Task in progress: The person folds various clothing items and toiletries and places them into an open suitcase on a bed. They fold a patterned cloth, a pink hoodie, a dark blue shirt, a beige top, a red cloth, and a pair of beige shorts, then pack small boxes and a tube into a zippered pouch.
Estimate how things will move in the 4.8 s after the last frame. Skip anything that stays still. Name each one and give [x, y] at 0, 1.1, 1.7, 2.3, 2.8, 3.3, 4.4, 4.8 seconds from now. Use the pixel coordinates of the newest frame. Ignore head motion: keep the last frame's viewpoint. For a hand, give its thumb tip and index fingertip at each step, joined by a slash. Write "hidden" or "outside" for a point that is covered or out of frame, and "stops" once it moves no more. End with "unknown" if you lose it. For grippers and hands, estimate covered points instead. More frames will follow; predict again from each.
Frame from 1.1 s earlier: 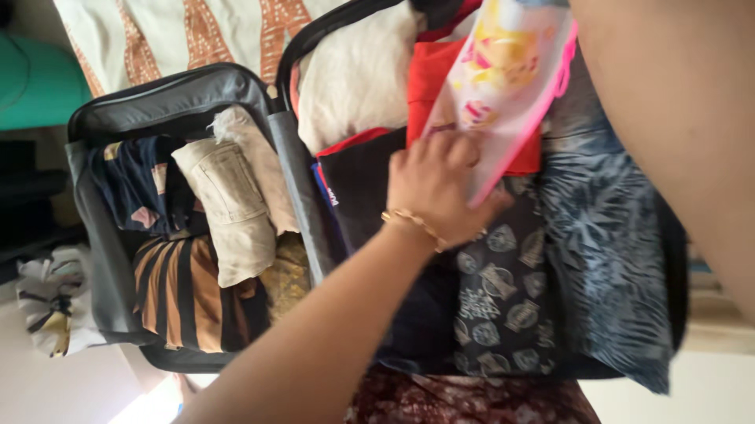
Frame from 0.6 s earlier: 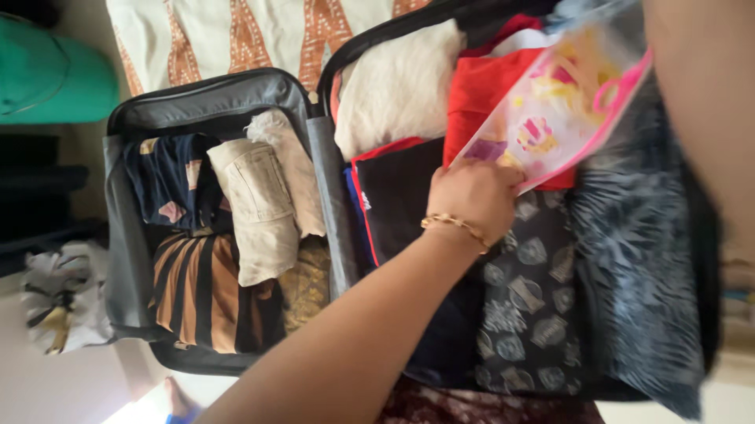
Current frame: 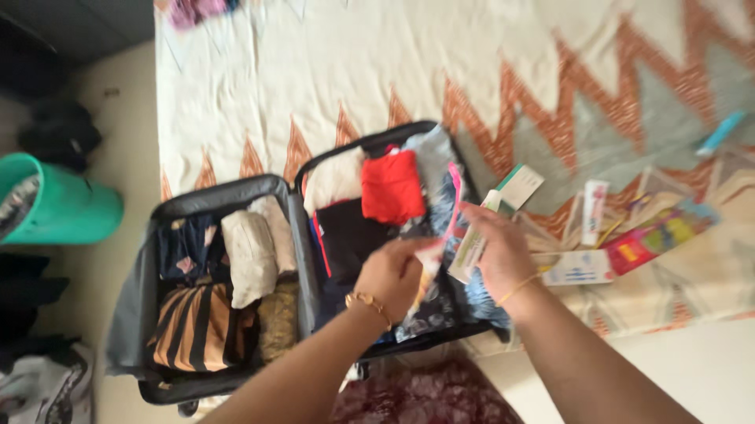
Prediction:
translucent printed pouch with pink zipper: [434, 250] [625, 347] [727, 315] outside outside outside outside outside
white and green tube: [473, 239] [748, 306] outside outside outside outside outside outside
left hand: [414, 257]/[432, 238] [654, 298]/[639, 284] [685, 256]/[643, 238] outside outside outside outside outside
right hand: [481, 219]/[469, 211] [663, 319]/[668, 302] outside outside outside outside outside outside

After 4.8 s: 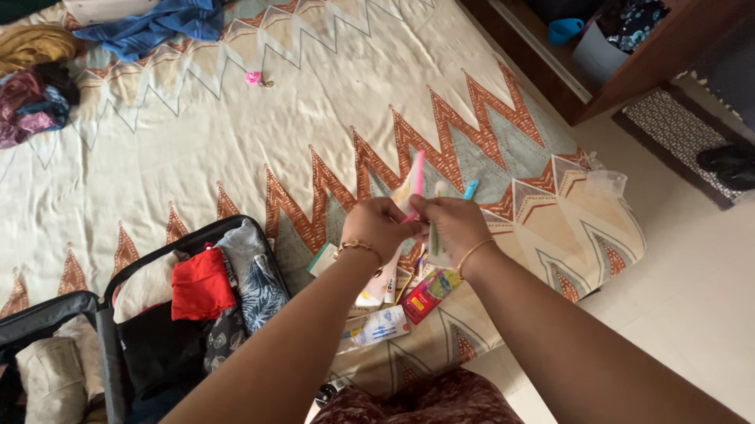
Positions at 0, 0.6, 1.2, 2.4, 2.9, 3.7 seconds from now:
translucent printed pouch with pink zipper: [403, 218] [405, 256] [399, 236] [367, 255] [398, 206] [408, 234]
white and green tube: [438, 227] [432, 235] [454, 241] hidden hidden hidden
slim blue tube: [470, 192] [470, 192] [470, 192] [470, 192] [473, 201] [426, 248]
left hand: [421, 230]/[397, 230] [404, 219]/[411, 227] [360, 234]/[369, 228] [351, 261]/[356, 220] [380, 214]/[390, 181] [401, 246]/[412, 210]
right hand: [416, 198]/[417, 214] [411, 213]/[407, 219] [430, 237]/[431, 248] [401, 241]/[395, 231] [463, 219]/[479, 201] [417, 244]/[409, 243]

